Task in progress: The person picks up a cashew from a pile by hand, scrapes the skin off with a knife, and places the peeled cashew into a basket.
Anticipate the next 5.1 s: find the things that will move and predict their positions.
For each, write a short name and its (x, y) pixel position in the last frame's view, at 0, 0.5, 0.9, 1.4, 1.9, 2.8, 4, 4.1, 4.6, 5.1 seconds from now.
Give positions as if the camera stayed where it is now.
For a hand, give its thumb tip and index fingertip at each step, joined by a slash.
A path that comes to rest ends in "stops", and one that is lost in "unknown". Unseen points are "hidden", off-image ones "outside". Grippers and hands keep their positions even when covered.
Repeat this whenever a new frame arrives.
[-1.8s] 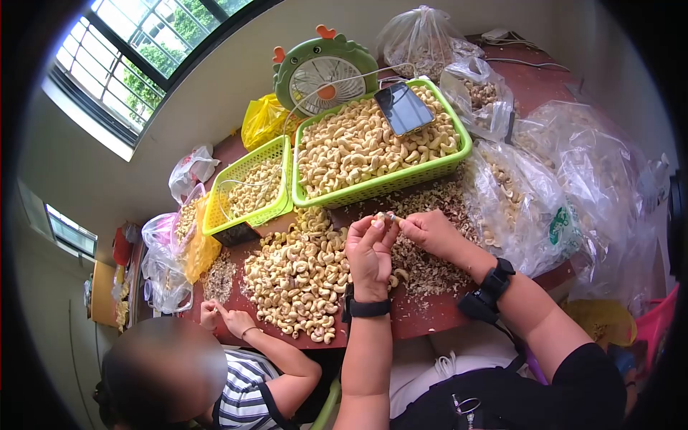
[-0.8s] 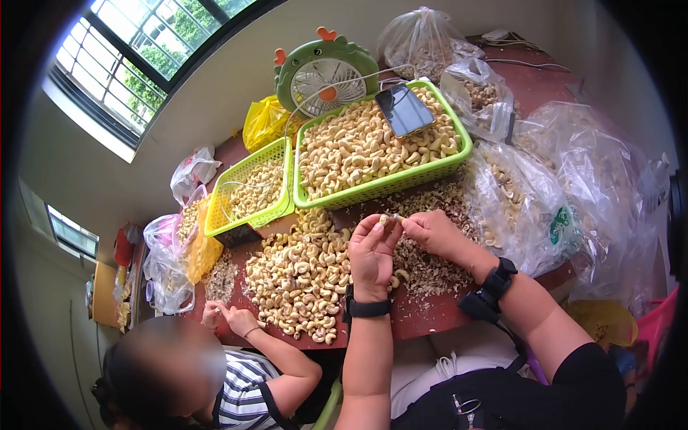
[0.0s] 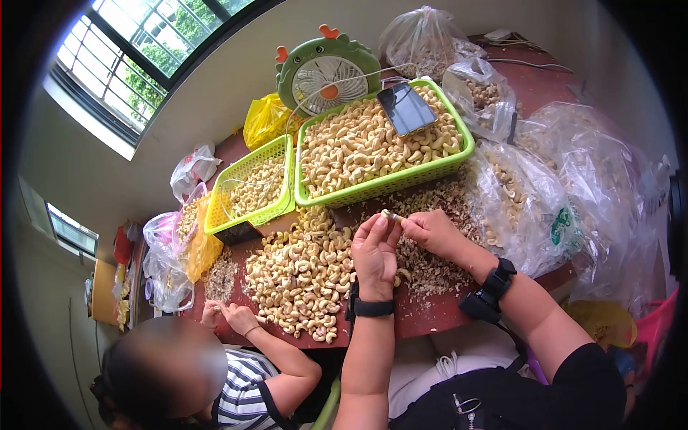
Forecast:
cashew nut: (387, 214) (377, 214) (358, 230) hidden hidden hidden hidden hidden hidden hidden
left hand: (380, 221)/(379, 215) (376, 223)/(369, 213) (366, 235)/(352, 232) (269, 235)/(260, 234) (376, 253)/(369, 250) (379, 224)/(374, 207) (376, 226)/(372, 211) (377, 226)/(374, 213) (382, 228)/(381, 218) (379, 226)/(380, 215)

